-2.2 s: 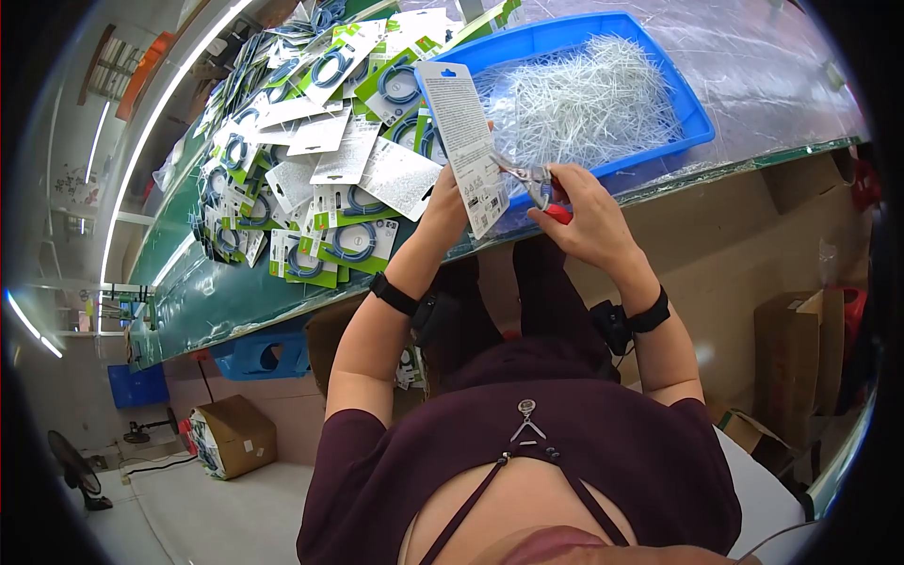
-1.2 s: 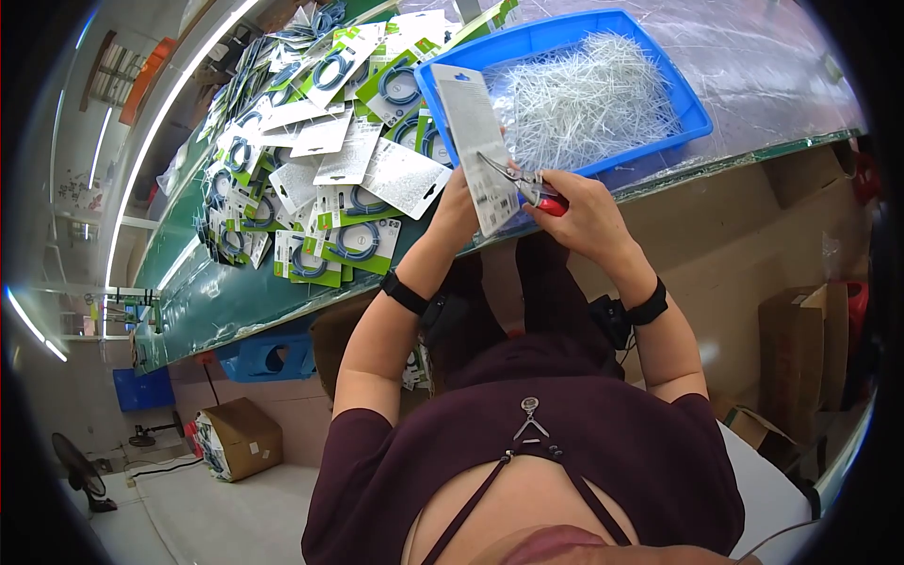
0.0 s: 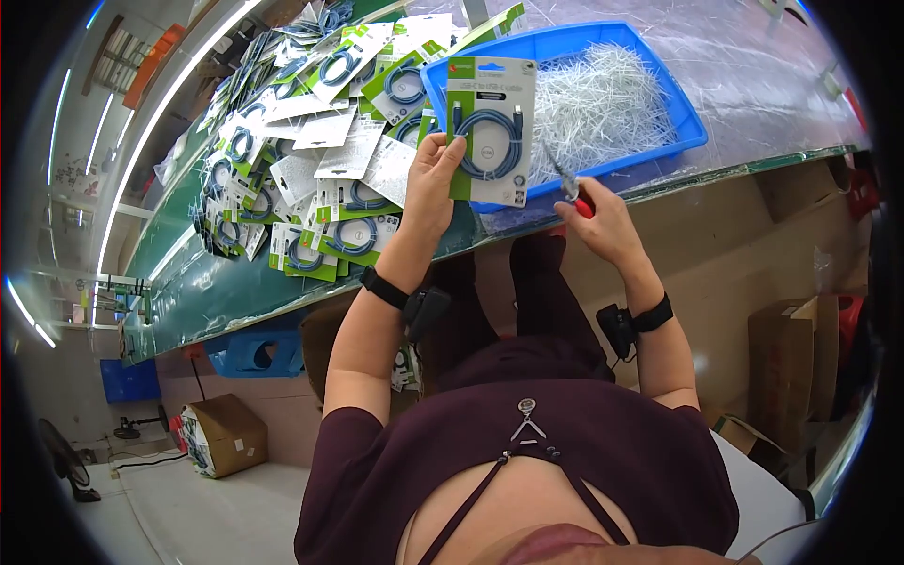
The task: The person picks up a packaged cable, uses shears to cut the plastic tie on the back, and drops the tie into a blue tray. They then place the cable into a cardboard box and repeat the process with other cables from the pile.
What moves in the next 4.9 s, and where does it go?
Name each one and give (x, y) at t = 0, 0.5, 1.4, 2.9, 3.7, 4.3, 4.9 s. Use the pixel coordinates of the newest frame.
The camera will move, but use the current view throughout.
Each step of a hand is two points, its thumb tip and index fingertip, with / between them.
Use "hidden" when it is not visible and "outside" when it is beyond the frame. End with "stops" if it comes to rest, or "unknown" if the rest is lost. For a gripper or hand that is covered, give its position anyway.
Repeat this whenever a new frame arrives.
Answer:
red-handled shears: (569, 186) (542, 192) (547, 170) (552, 164) (563, 75) (569, 135) (565, 197)
blue cable on green-white card: (489, 131) (456, 118) (460, 122) (422, 145) (372, 188) hidden hidden
blue cable on green-white card: (352, 234) (352, 234) (352, 234) (352, 234) (352, 234) (352, 234) (331, 270)
left hand: (460, 142)/(463, 134) (443, 149)/(440, 137) (453, 167)/(428, 143) (457, 178)/(441, 159) (395, 231)/(377, 210) (330, 310)/(313, 296) (315, 287)/(295, 277)
right hand: (559, 212)/(567, 190) (556, 212)/(566, 170) (528, 190)/(543, 156) (543, 198)/(549, 161) (556, 97)/(571, 87) (558, 153)/(566, 133) (553, 213)/(555, 177)

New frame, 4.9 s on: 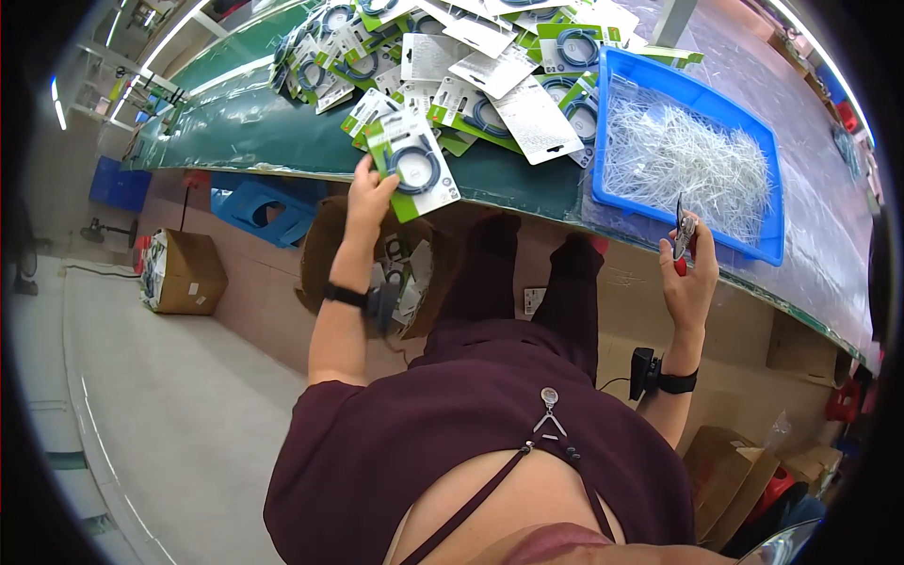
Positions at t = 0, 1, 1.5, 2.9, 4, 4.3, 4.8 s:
red-handled shears: (684, 236) (652, 253) (670, 233) (665, 230) (676, 226) (676, 224) (680, 210)
blue cable on green-white card: (411, 164) (612, 160) (637, 141) (638, 153) (640, 126) (650, 130) (642, 124)
left hand: (389, 171)/(371, 150) (630, 166)/(635, 122) (659, 159)/(656, 104) (653, 157)/(653, 109) (631, 142)/(615, 112) (641, 156)/(628, 118) (648, 162)/(630, 122)
right hand: (666, 242)/(686, 215) (639, 273)/(664, 238) (660, 251)/(676, 225) (656, 248)/(677, 218) (678, 247)/(700, 222) (680, 245)/(703, 220) (688, 236)/(709, 207)

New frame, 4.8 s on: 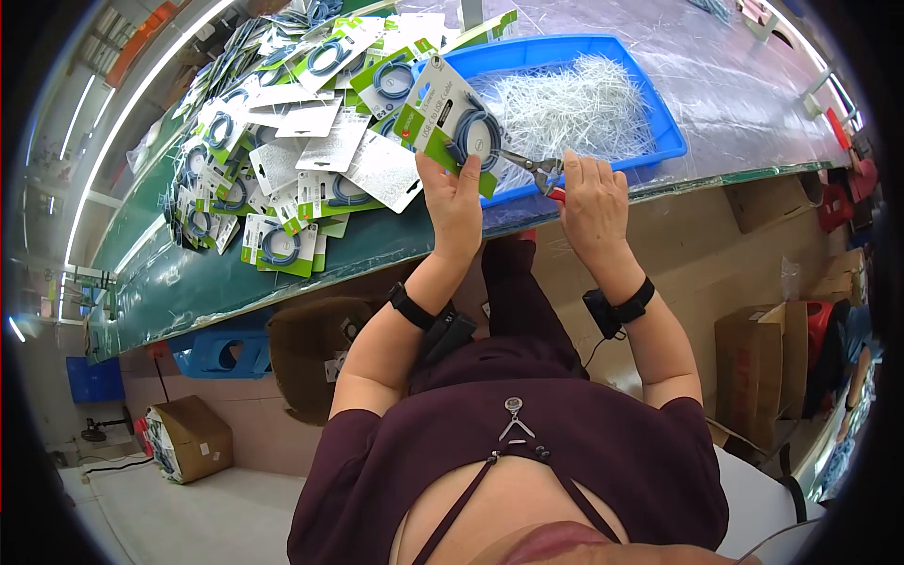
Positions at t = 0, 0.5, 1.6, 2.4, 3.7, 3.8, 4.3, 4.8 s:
red-handled shears: (545, 174) (549, 150) (551, 159) (489, 201) (537, 155) (538, 156) (546, 161) (543, 185)
blue cable on green-white card: (384, 169) (384, 169) (384, 169) (378, 198) (502, 163) (503, 163) (510, 168) (506, 161)
left hand: (479, 156)/(445, 131) (462, 159)/(434, 133) (306, 288)/(319, 273) (400, 233)/(376, 204) (509, 201)/(492, 168) (512, 201)/(494, 168) (521, 205)/(503, 169) (526, 194)/(501, 162)
right hand: (567, 191)/(570, 154) (529, 175)/(542, 154) (531, 170)/(532, 148) (506, 219)/(504, 177) (536, 178)/(550, 152) (536, 178)/(550, 154) (544, 180)/(559, 163) (548, 202)/(560, 165)

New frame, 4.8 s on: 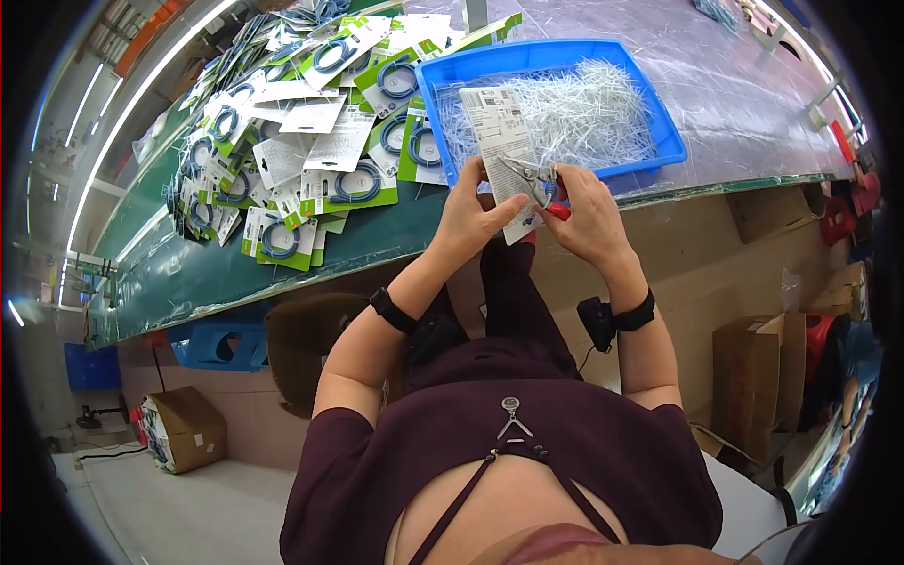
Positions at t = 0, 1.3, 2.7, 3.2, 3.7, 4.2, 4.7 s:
red-handled shears: (538, 186) (544, 184) (518, 171) (555, 160) (565, 121) (558, 101) (574, 173)
blue cable on green-white card: (501, 161) (514, 155) (452, 176) (468, 183) (481, 206) (312, 347) hidden
left hand: (520, 195)/(497, 162) (491, 181)/(485, 160) (454, 167)/(482, 180) (467, 168)/(487, 189) (472, 184)/(490, 214) (307, 344)/(318, 345) (371, 229)/(369, 206)
right hand: (544, 204)/(556, 167) (556, 205)/(561, 170) (536, 196)/(538, 152) (538, 187)/(541, 158) (521, 154)/(521, 127) (552, 110)/(558, 85) (577, 195)/(555, 176)

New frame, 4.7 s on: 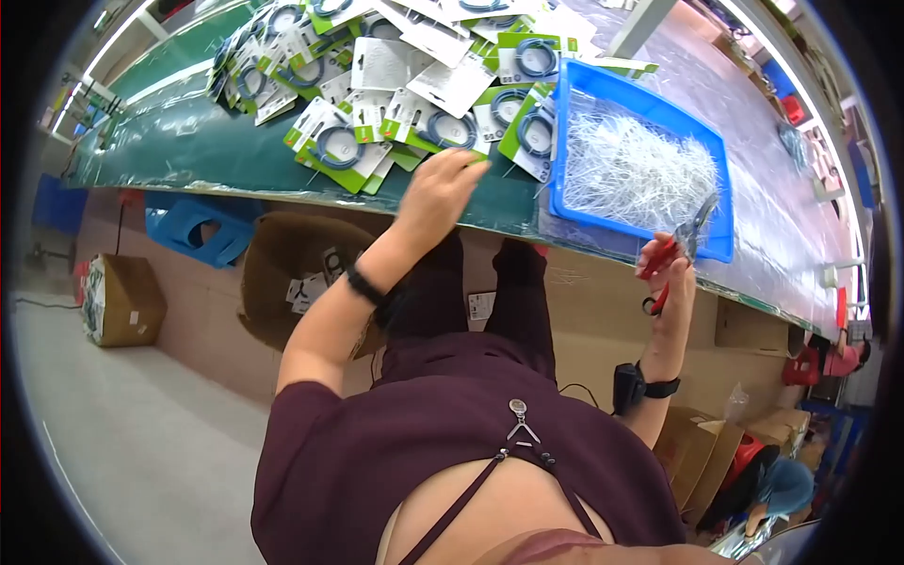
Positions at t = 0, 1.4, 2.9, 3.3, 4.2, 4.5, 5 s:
red-handled shears: (682, 242) (647, 238) (646, 217) (642, 224) (627, 243) (682, 231) (679, 230)
blue cable on green-white card: (534, 134) (621, 170) (627, 181) (625, 190) (623, 183) (647, 196) (607, 183)
left hand: (465, 186)/(478, 164) (609, 216)/(605, 179) (614, 241)/(615, 191) (616, 244)/(617, 199) (620, 239)/(618, 197) (611, 243)/(634, 210) (592, 223)/(598, 205)
right hand: (685, 263)/(659, 232) (631, 258)/(664, 245) (628, 233)/(659, 222) (627, 236)/(649, 234) (612, 266)/(637, 247) (652, 245)/(648, 228) (648, 241)/(651, 220)

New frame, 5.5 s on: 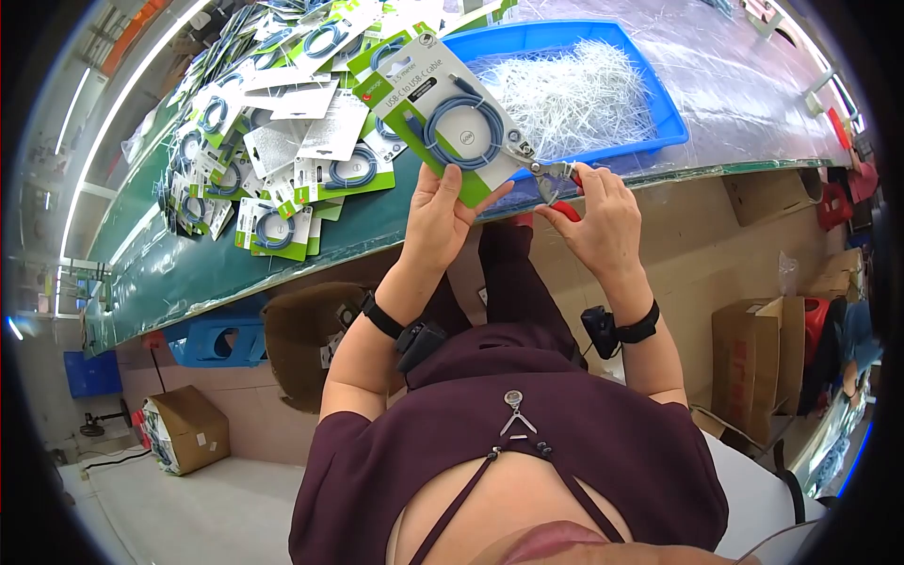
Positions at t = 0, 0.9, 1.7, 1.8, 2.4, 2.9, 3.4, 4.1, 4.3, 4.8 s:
red-handled shears: (548, 179) (528, 160) (553, 88) (572, 90) (620, 145) (633, 170) (480, 169) (519, 158) (520, 158) (525, 184)
blue cable on green-white card: (442, 121) (453, 131) (247, 300) (266, 337) hidden hidden hidden hidden hidden hidden
blue cable on green-white card: (333, 127) (333, 127) (333, 127) (333, 127) (333, 127) (332, 121) (393, 155) (454, 149) stops
left hand: (452, 165)/(457, 139) (471, 179)/(477, 157) (275, 327)/(269, 309) (287, 362)/(284, 351) (326, 218)/(309, 199) (346, 147)/(315, 105) (402, 217)/(361, 143) (452, 211)/(437, 132) (456, 212)/(442, 134) (459, 201)/(433, 153)
right hand: (542, 206)/(580, 166) (517, 172)/(525, 142) (552, 103)/(560, 82) (553, 102)/(561, 82) (644, 139)/(596, 131) (662, 177)/(606, 167) (480, 202)/(506, 148) (513, 185)/(544, 142) (517, 185)/(546, 146) (523, 208)/(550, 164)

